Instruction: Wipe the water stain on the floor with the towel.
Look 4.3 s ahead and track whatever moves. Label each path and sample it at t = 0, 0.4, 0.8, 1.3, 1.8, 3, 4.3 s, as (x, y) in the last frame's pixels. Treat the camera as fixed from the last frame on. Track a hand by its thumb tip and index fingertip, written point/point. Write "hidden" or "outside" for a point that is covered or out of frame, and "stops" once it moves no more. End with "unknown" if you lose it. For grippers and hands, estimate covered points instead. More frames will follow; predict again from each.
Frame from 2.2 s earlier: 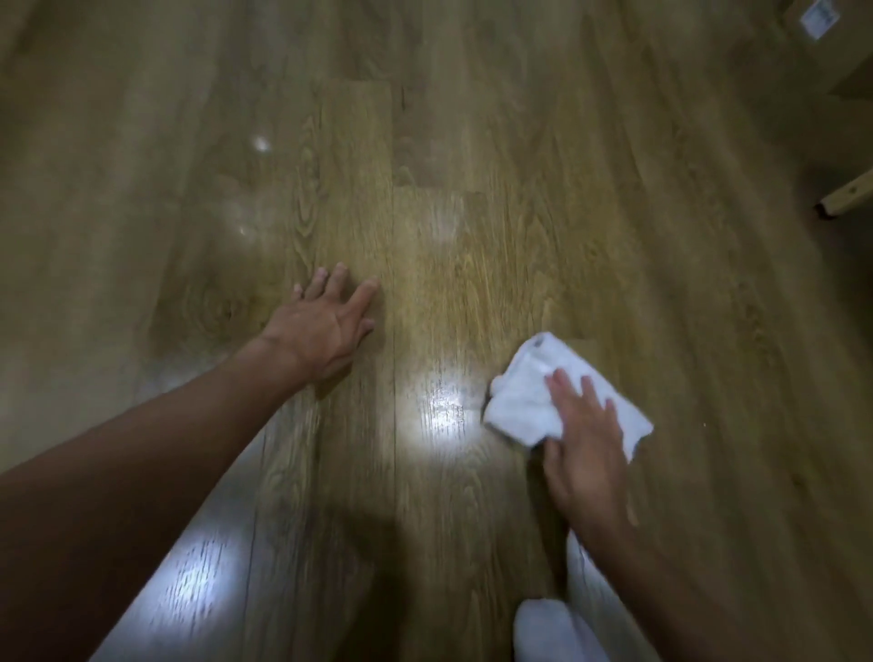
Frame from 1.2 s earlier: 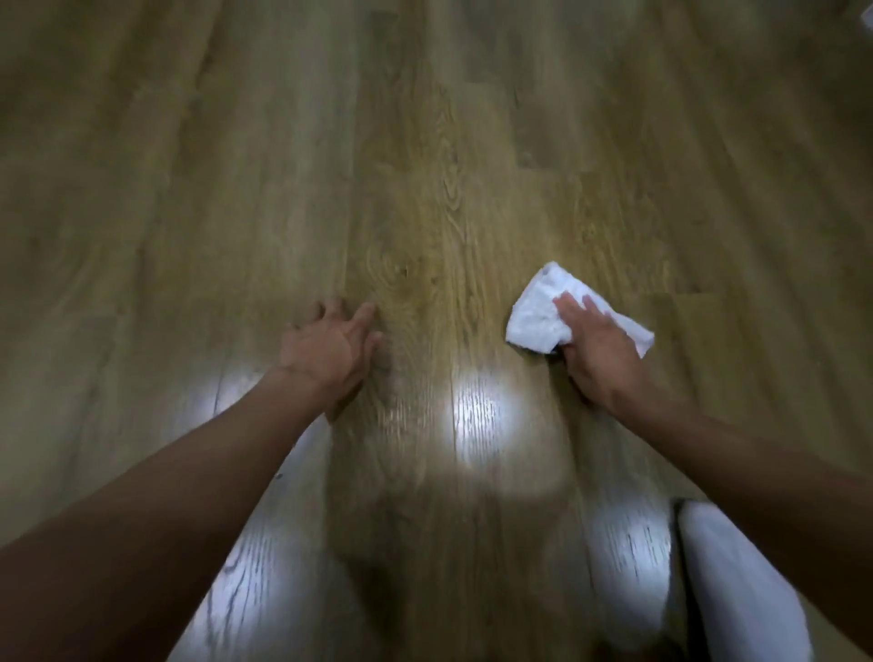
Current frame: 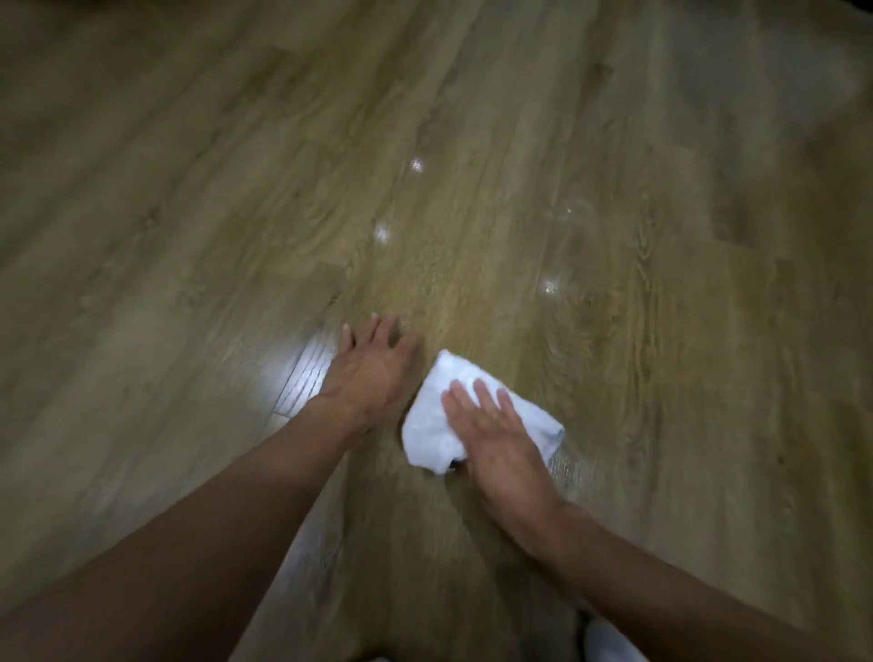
white towel: (471, 414) (467, 325) (408, 340) (367, 340) (394, 339) (333, 391) (496, 378)
left hand: (405, 363)/(413, 327) (358, 350)/(354, 329) (321, 374)/(321, 332) (304, 367)/(276, 320) (281, 359)/(269, 334) (252, 360)/(256, 342) (384, 360)/(386, 343)
right hand: (466, 445)/(445, 404) (457, 333)/(448, 297) (412, 348)/(382, 316) (363, 320)/(349, 314) (362, 356)/(377, 308) (336, 434)/(308, 406) (507, 409)/(487, 378)

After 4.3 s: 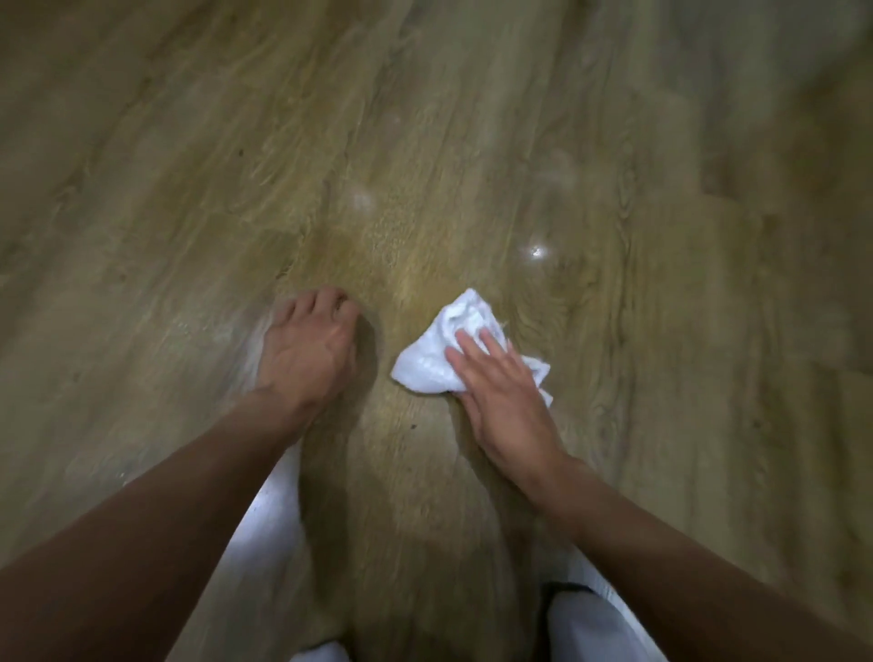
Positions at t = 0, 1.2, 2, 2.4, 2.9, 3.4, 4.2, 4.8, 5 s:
white towel: (462, 351) (606, 422) (718, 429) (769, 446) (816, 465) (871, 457) outside outside outside
left hand: (339, 336)/(342, 317) (571, 448)/(565, 412) (672, 452)/(704, 411) (740, 456)/(762, 424) (795, 479)/(816, 435) (851, 477)/outside outside outside outside
right hand: (474, 383)/(454, 351) (601, 472)/(577, 426) (703, 467)/(685, 430) (761, 482)/(743, 442) (813, 497)/(782, 456) outside/(854, 453) outside outside outside

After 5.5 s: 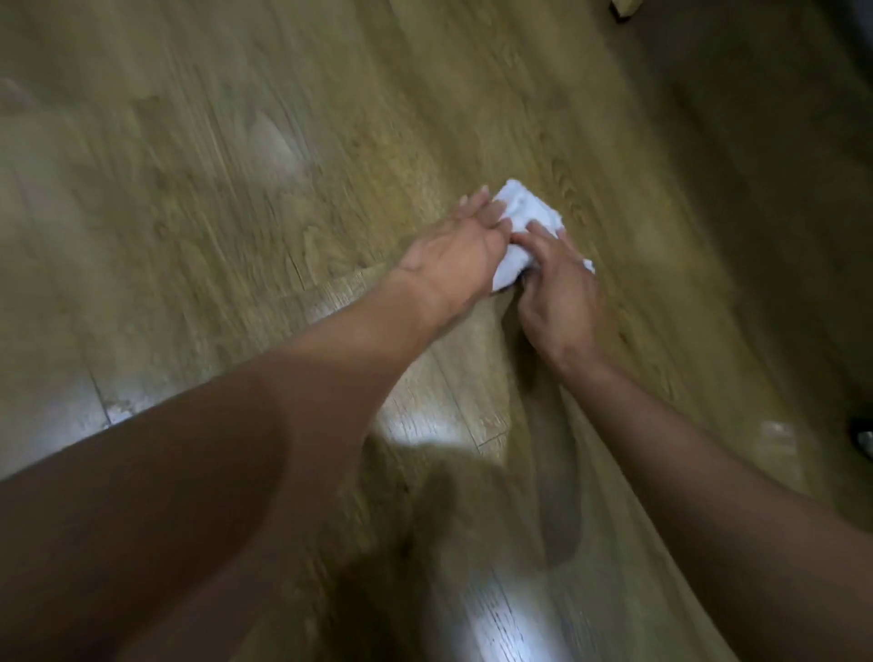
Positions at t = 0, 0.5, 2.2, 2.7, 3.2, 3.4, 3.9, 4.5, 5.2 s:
white towel: (529, 236) (471, 223) (153, 330) (106, 344) outside outside outside outside outside
left hand: (497, 247)/(509, 209) (427, 233)/(434, 205) (65, 381)/(84, 329) (29, 382)/(68, 322) outside outside outside outside outside
right hand: (540, 275)/(518, 236) (475, 260)/(456, 218) unknown

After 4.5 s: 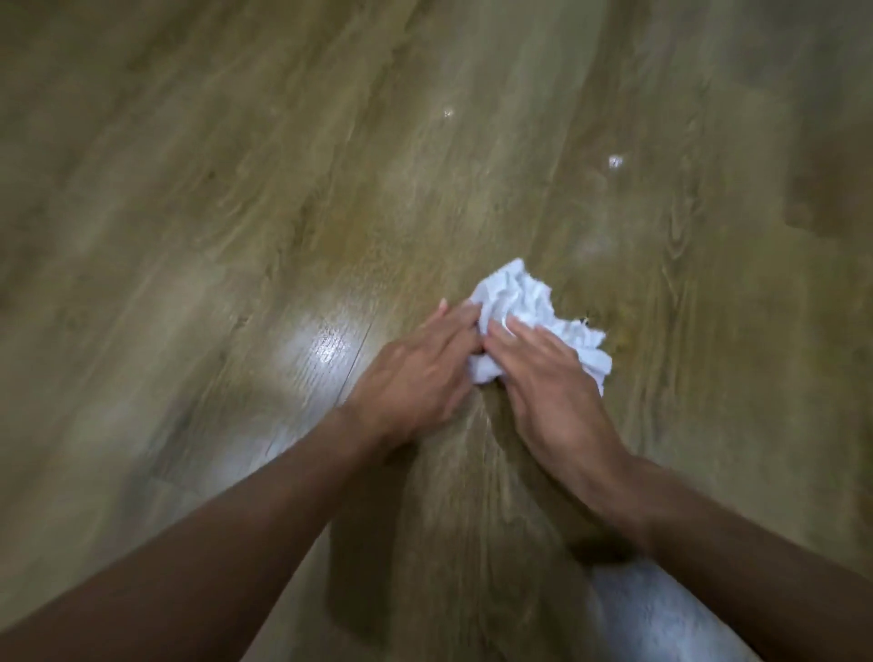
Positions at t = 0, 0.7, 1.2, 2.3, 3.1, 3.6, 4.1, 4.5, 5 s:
white towel: (529, 328) (433, 248) (433, 227) (463, 174) (524, 155) (581, 165) (631, 185) (675, 210) (701, 143)
left hand: (470, 364)/(479, 343) (388, 286)/(395, 260) (402, 265)/(404, 232) (444, 203)/(430, 192) (505, 181)/(490, 175) (570, 186)/(544, 176) (612, 206)/(596, 194) (653, 228)/(632, 215) (660, 133)/(672, 101)
right hand: (507, 370)/(484, 337) (420, 279)/(390, 253) (423, 267)/(396, 233) (462, 217)/(427, 189) (524, 164)/(502, 167) (580, 180)/(555, 176) (638, 215)/(613, 190) (662, 268)/(661, 255) (736, 129)/(728, 115)

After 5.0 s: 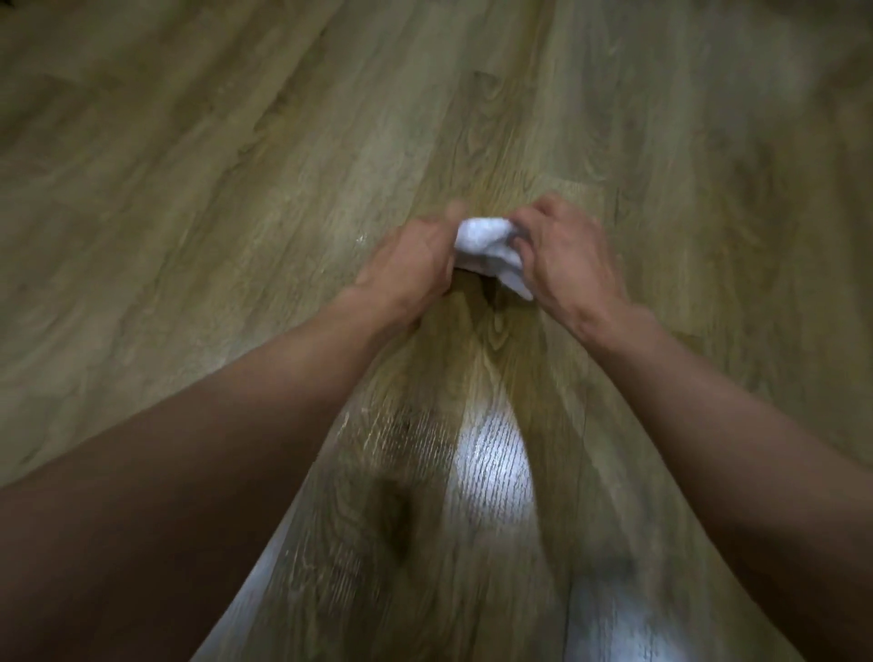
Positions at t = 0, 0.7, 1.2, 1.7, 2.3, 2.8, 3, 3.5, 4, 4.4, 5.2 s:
white towel: (491, 251) (473, 184) (475, 255) (550, 175) (551, 69) (463, 285) (445, 272) (518, 262) (508, 274) (494, 303) (587, 351)
left hand: (448, 246)/(461, 215) (421, 148)/(408, 137) (466, 230)/(467, 211) (470, 198)/(461, 179) (380, 46)/outside (331, 219)/(349, 228) (358, 258)/(337, 270) (542, 312)/(540, 299) (458, 292)/(466, 285) (475, 354)/(474, 327) (552, 383)/(567, 345)
right hand: (516, 240)/(514, 225) (506, 160)/(517, 165) (525, 200)/(519, 158) (585, 6)/outside outside (554, 244)/(545, 244) (563, 221)/(552, 203) (588, 284)/(572, 269) (471, 269)/(480, 243) (474, 332)/(476, 287) (562, 398)/(571, 343)

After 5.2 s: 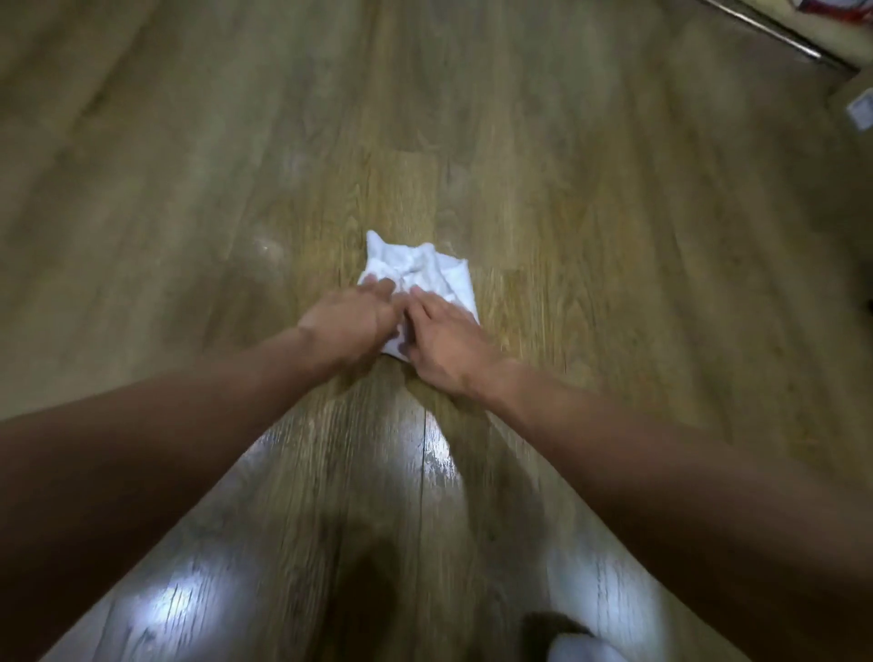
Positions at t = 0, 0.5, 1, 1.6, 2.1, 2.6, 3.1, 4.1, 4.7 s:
white towel: (419, 295) (442, 285) (496, 296) (538, 310) (595, 310) (646, 323) (645, 323) (715, 328) (769, 348)
left hand: (393, 327)/(403, 292) (415, 319)/(419, 283) (468, 318)/(480, 286) (495, 344)/(516, 307) (574, 328)/(582, 298) (616, 356)/(628, 327) (629, 352)/(643, 325) (702, 351)/(716, 337) (772, 371)/(775, 354)
right hand: (402, 339)/(407, 291) (440, 321)/(423, 288) (476, 343)/(484, 301) (532, 359)/(527, 310) (597, 353)/(580, 317) (651, 368)/(627, 331) (649, 368)/(635, 332) (716, 374)/(705, 342) (774, 402)/(767, 368)

